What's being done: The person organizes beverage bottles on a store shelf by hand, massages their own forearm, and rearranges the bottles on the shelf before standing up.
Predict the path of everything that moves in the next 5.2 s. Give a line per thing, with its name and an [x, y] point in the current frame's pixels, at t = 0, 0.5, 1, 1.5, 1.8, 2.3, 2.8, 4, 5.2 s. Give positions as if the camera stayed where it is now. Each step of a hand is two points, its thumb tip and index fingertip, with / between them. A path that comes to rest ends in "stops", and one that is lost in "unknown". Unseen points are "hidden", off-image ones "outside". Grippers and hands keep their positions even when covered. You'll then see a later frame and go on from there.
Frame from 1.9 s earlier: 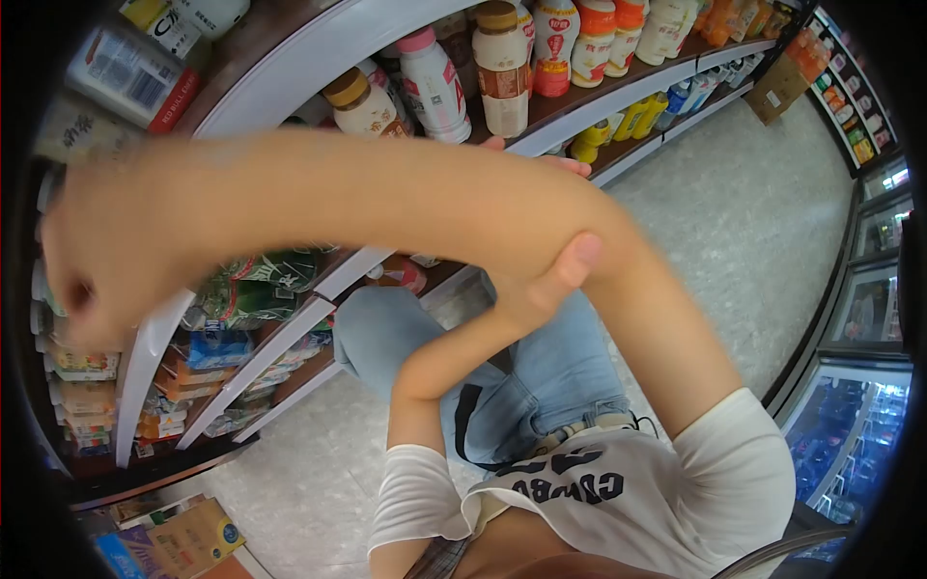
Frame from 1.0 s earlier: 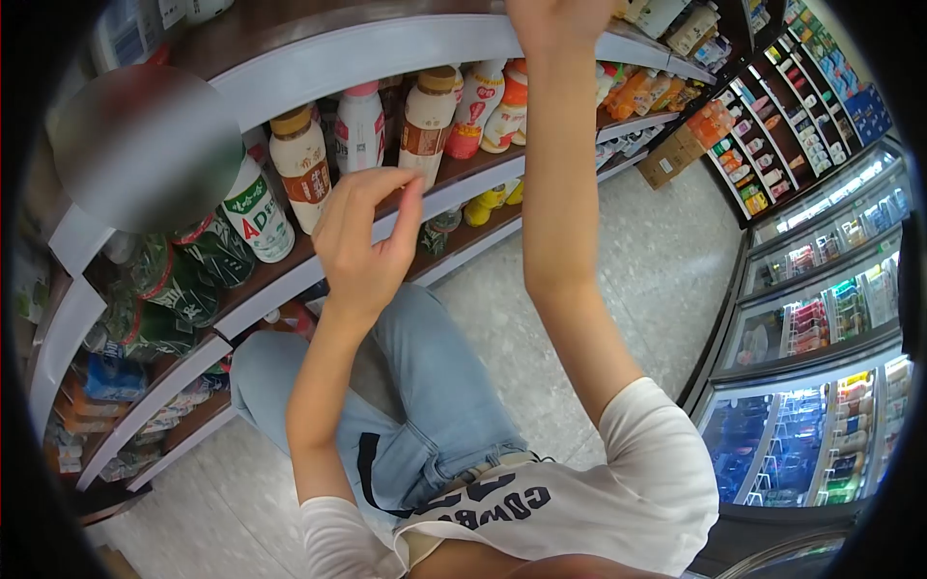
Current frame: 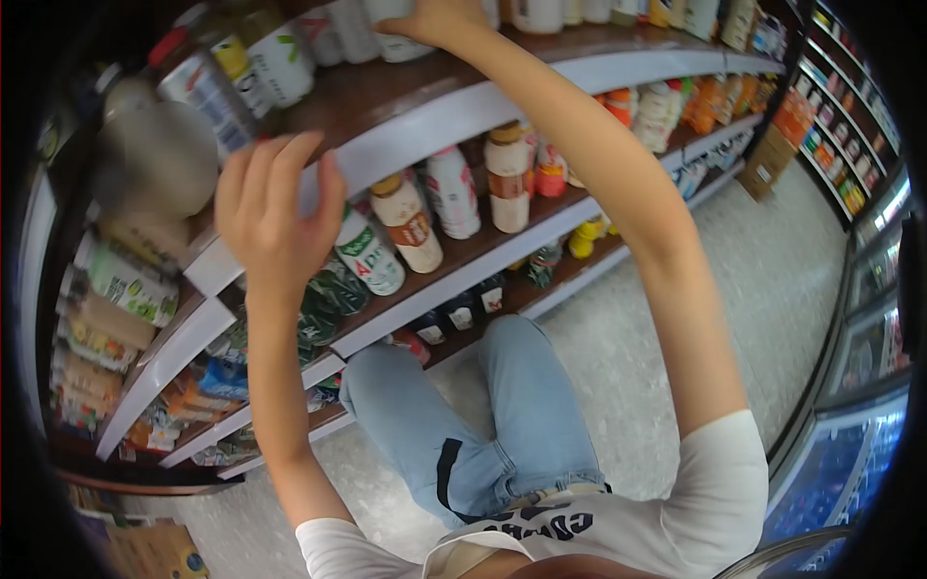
white electrolyte drink bottle: [398, 29] [281, 56] [282, 54] [275, 49] [306, 32] hidden hidden [345, 10] [345, 10]
peach drink bottle with pink chevron: hidden outside [353, 20] outside [407, 3] [415, 15] [375, 9] [277, 36] [288, 17]
left hand: [320, 155]/[316, 135] [312, 96]/[247, 90] [316, 109]/[271, 119] [336, 109]/[307, 105] [361, 90]/[336, 63] [366, 31]/outside [398, 46]/outside [333, 55]/[314, 45] [365, 75]/[357, 69]
right hand: [381, 30]/[427, 2] [297, 88]/[319, 26] [318, 7]/outside [368, 4]/outside outside outside [366, 46]/[394, 26] [677, 381]/[695, 384] outside

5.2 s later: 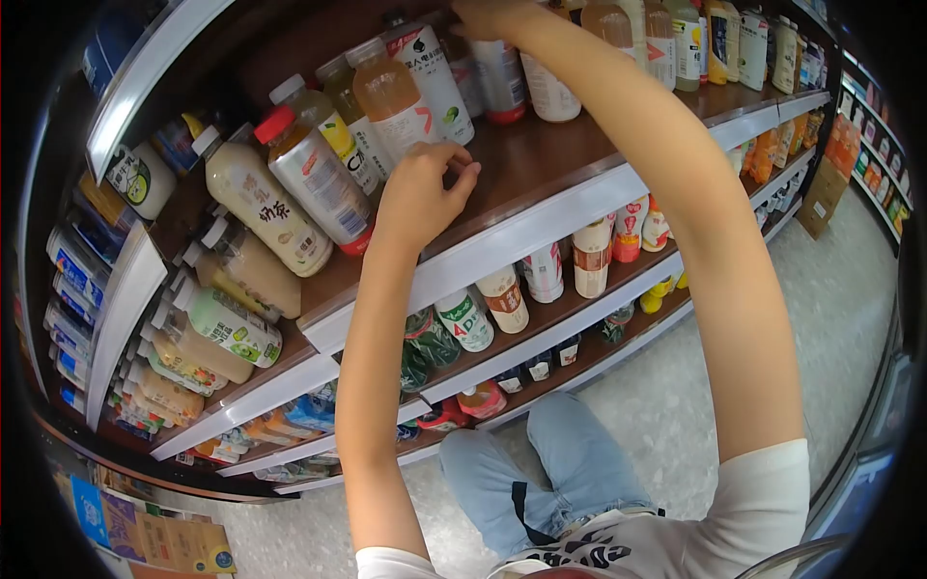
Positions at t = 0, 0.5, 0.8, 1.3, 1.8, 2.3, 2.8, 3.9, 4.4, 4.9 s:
white electrolyte drink bottle: [432, 80] [432, 80] [432, 80] [449, 79] [496, 48] stops
peach drink bottle with pink chevron: [394, 104] [384, 105] [386, 109] [391, 105] [391, 95] [404, 82] stops
silver bottle with red cap: [498, 72] [499, 89] [496, 90] [496, 90] [496, 90] [475, 85] [441, 81] [459, 62] stops
peach drink bottle with pink chevron: [608, 29] [608, 29] [608, 29] [608, 29] [608, 29] [608, 29] [608, 29] [516, 84] [452, 95] [439, 98]
yellow and navy milk tea bottle: hidden hidden hidden hidden hidden hidden hidden [624, 34] [624, 34] [595, 39]
left hand: [474, 170]/[465, 161] [440, 143]/[422, 126] [444, 157]/[419, 144] [455, 165]/[428, 135] [460, 164]/[414, 128] [469, 179]/[424, 146] [473, 177]/[436, 142] [489, 165]/[429, 108] [492, 169]/[488, 120] [471, 155]/[407, 110]
right hand: [449, 24]/[467, 13] [449, 32]/[473, 21] [397, 5]/outside [403, 20]/outside outside [489, 125]/[525, 110] [462, 109]/[473, 106] [525, 104]/[545, 73] outside [573, 15]/[602, 1]

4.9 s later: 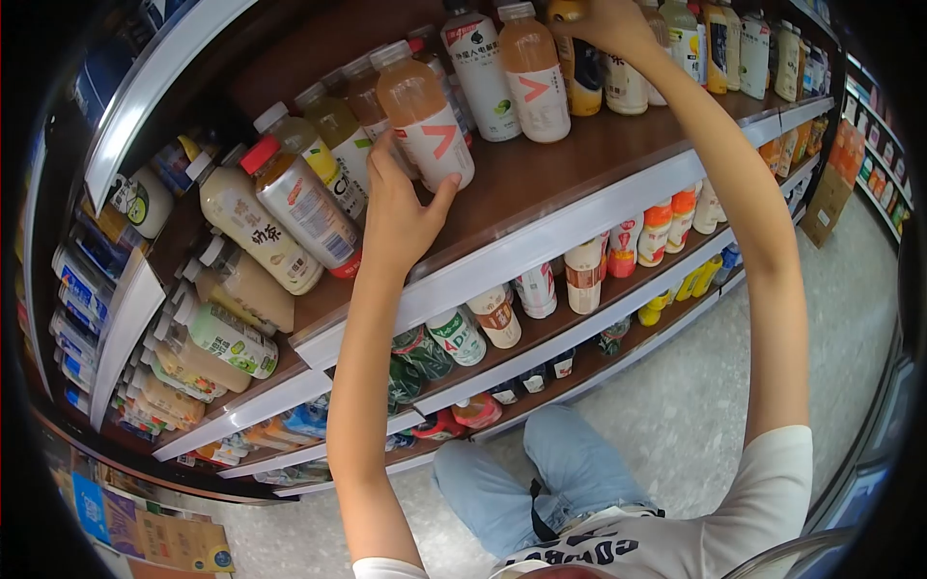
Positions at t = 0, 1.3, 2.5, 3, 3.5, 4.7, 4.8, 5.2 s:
peach drink bottle with pink chevron: [423, 120] [412, 123] [413, 116] [404, 122] stops
yellow and navy milk tea bottle: [577, 58] [459, 91] [459, 91] [460, 87] [467, 83] [493, 79] [511, 76] [520, 70]
lemon vitamin C water bottle: hidden [559, 45] [593, 41] [594, 43] [596, 54] [587, 70] stops
cream milk tea bottle: [624, 80] [616, 46] [555, 45] [555, 45] [555, 45] hidden hidden hidden
left hand: [455, 179]/[391, 134] [445, 166]/[382, 116] [486, 163]/[462, 117] [527, 149]/[471, 104] [518, 141]/[459, 95] [529, 116]/[473, 93] [543, 115]/[486, 88] [545, 111]/[495, 79]
right hand: [562, 28]/[593, 12] [611, 78]/[637, 58] [594, 52]/[618, 29] [589, 67]/[621, 45] [592, 74]/[618, 51] [593, 68]/[573, 55] [599, 73]/[573, 60] [600, 72]/[573, 62]

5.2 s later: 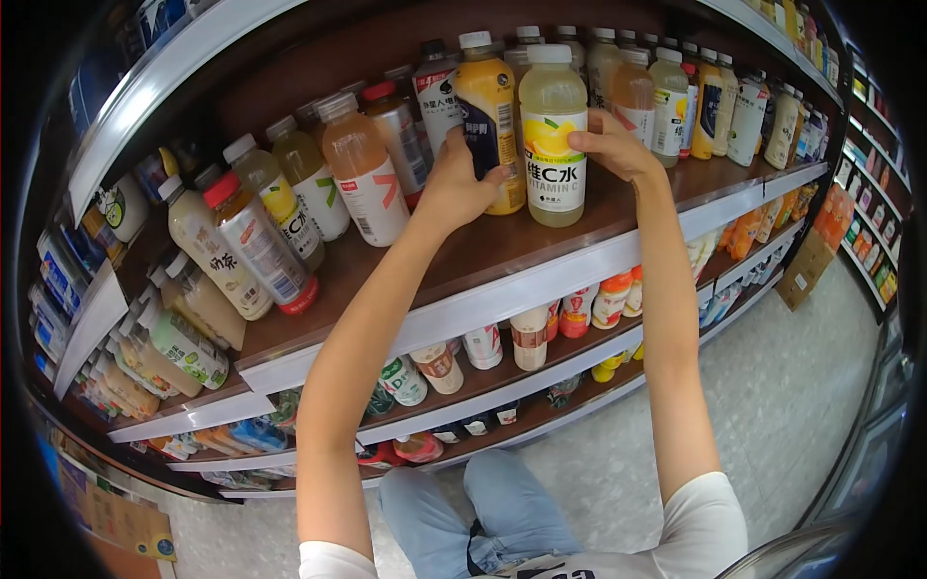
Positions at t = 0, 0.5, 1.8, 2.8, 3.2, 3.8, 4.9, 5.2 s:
yellow and navy milk tea bottle: [488, 124] [452, 128] [440, 106] [444, 105] [447, 111] [454, 132] stops
lemon vitamin C water bottle: [553, 136] [564, 135] [520, 141] [508, 127] stops
peach drink bottle with pink chevron: [633, 101] [633, 101] [633, 101] [629, 98] [632, 101] [631, 109] [559, 117] [559, 117]
left hand: [504, 172]/[460, 133] [478, 171]/[406, 99] [533, 191]/[462, 80] [491, 166]/[478, 102] [490, 149]/[415, 94] [494, 151]/[423, 91] [486, 157]/[421, 92] [479, 155]/[415, 92]
right hand: [564, 137]/[543, 121] [568, 139]/[552, 115] [576, 106]/[578, 94] [577, 139]/[608, 116] [579, 143]/[595, 104] [612, 112]/[654, 105] [594, 94]/[590, 103] [583, 108]/[584, 115]

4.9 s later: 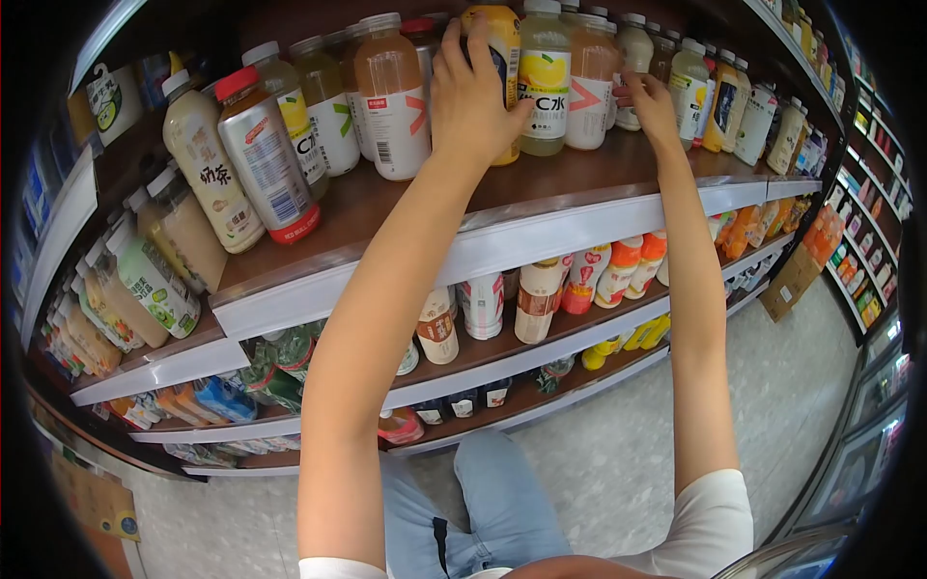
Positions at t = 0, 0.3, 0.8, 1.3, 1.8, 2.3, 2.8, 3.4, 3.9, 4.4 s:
left hand: [525, 98]/[478, 17] [517, 95]/[471, 17] [517, 98]/[444, 39] [520, 92]/[454, 60] [520, 81]/[460, 68] [521, 94]/[456, 63] [521, 125]/[447, 52] [522, 91]/[449, 48] [522, 111]/[450, 46] [525, 106]/[451, 46]
right hand: [625, 66]/[617, 77] [613, 79]/[611, 88] [611, 87]/[605, 94] stops

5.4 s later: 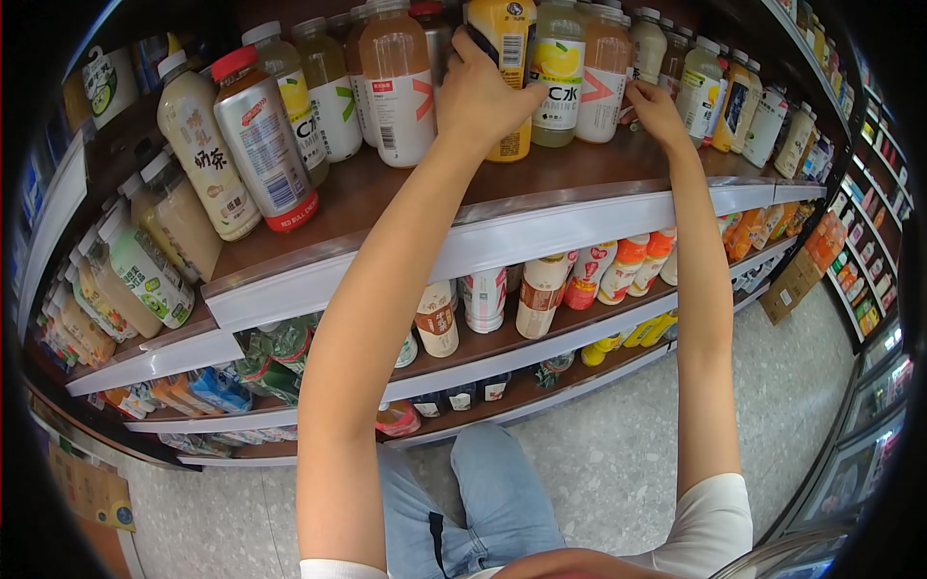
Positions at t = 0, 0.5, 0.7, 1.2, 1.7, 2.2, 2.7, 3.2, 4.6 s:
yellow and navy milk tea bottle: [503, 72] [507, 72] [507, 74] [507, 73] [525, 63] [535, 27] stops
cream milk tea bottle: [647, 48] [647, 48] [647, 48] [647, 48] [647, 48] [659, 61] [682, 87] [657, 84] [657, 84]
left hand: [539, 93]/[461, 33] [548, 65]/[469, 42] [542, 65]/[473, 43] [541, 65]/[474, 42] [564, 83]/outside [570, 123]/[608, 77] [558, 119]/[582, 85] [584, 130]/[601, 104] [578, 128]/[584, 107]
right hand: [623, 86]/[615, 92] [622, 85]/[615, 92] [623, 85]/[615, 92] [615, 115]/[620, 124] [607, 119]/[606, 128] [629, 75]/[662, 70] [645, 93]/[690, 84] [683, 111]/[709, 110] [696, 102]/[718, 107]

